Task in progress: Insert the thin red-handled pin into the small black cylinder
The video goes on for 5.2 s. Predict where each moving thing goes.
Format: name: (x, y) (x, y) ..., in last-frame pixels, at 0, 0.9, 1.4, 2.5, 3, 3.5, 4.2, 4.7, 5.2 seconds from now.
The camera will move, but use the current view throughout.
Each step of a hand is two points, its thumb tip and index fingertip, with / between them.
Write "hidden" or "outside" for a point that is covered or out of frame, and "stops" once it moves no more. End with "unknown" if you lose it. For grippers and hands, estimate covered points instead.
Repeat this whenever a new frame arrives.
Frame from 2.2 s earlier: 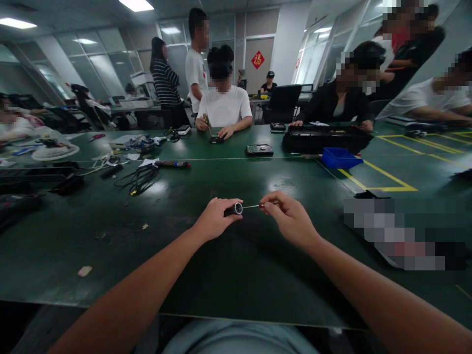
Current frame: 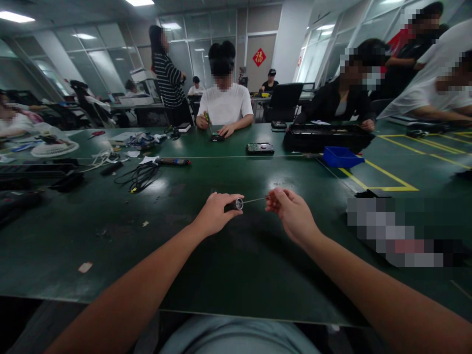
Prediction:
right hand: (274, 187)/(270, 194) (267, 197)/(265, 201) (269, 192)/(266, 199) (265, 199)/(259, 203) (266, 199)/(260, 200) (271, 189)/(266, 197) (269, 192)/(267, 198) (264, 199)/(263, 203) (269, 195)/(268, 198)

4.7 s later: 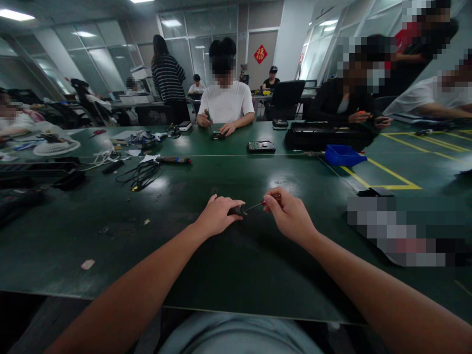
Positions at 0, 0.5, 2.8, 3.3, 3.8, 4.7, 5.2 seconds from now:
small black cylinder with silver rim: (239, 210) (235, 203) hidden hidden hidden (227, 197) (240, 197)
thin red-handled pin: (263, 203) (266, 198) (272, 192) stops
right hand: (265, 197)/(264, 201) (270, 192)/(269, 195) (278, 186)/(274, 190) stops

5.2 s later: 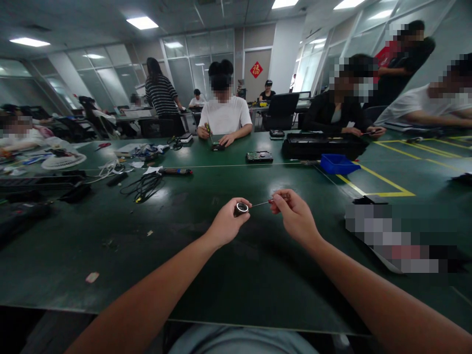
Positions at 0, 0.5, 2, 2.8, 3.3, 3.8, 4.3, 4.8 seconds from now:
thin red-handled pin: (269, 201) (276, 197) (269, 202) (269, 205) (266, 207) (266, 210) (268, 204) (270, 205)
right hand: (274, 195)/(272, 199) (281, 190)/(279, 192) (276, 194)/(273, 196) (274, 197)/(272, 200) (268, 205)/(268, 204) (272, 203)/(267, 205) (276, 197)/(273, 199) (278, 194)/(274, 199)

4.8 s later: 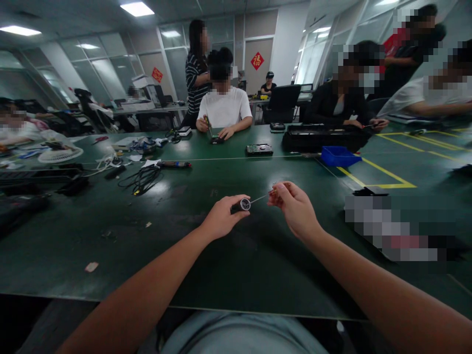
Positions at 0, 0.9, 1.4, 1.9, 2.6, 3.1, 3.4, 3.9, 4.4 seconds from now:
small black cylinder with silver rim: (242, 206) (239, 205) (238, 204) (239, 204) (242, 206) (240, 208) (239, 209) (237, 206) (231, 203)
left hand: (247, 213)/(251, 199) (245, 212)/(247, 198) (244, 212)/(247, 198) (244, 212)/(247, 198) (245, 214)/(250, 201) (245, 215)/(249, 203) (243, 216)/(248, 204) (242, 213)/(245, 204) (243, 205)/(239, 198)
right hand: (276, 183)/(273, 188) (266, 197)/(266, 197) (269, 194)/(263, 192) (269, 193)/(263, 192) (275, 183)/(272, 192) (272, 188)/(269, 193) (269, 193)/(266, 196) stops

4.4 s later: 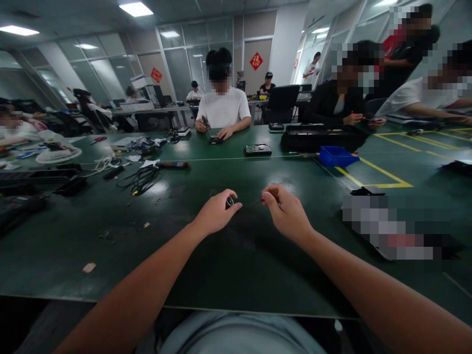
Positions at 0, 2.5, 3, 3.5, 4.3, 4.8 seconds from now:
small black cylinder with silver rim: (229, 203) hidden hidden hidden (247, 206) (238, 204)
thin red-handled pin: (262, 199) (259, 202) (258, 202) (258, 202) (272, 208) (265, 196)
right hand: (264, 193)/(262, 196) (262, 195)/(258, 199) (260, 196)/(257, 200) (260, 197)/(257, 201) (269, 191)/(271, 203) (273, 190)/(269, 190)

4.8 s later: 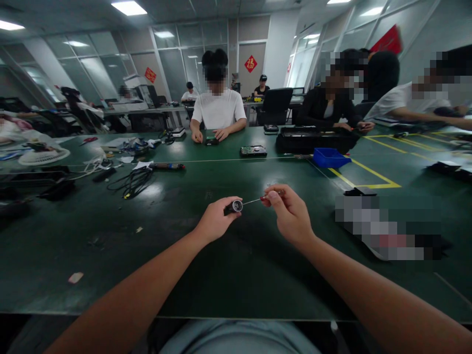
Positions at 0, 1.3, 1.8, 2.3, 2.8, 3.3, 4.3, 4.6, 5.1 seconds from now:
right hand: (269, 192)/(265, 192) (264, 195)/(259, 201) (264, 195)/(260, 191) (271, 183)/(266, 193) (270, 188)/(266, 194) (259, 196)/(268, 206) (263, 196)/(259, 196) (265, 190)/(262, 194) (270, 185)/(267, 190)

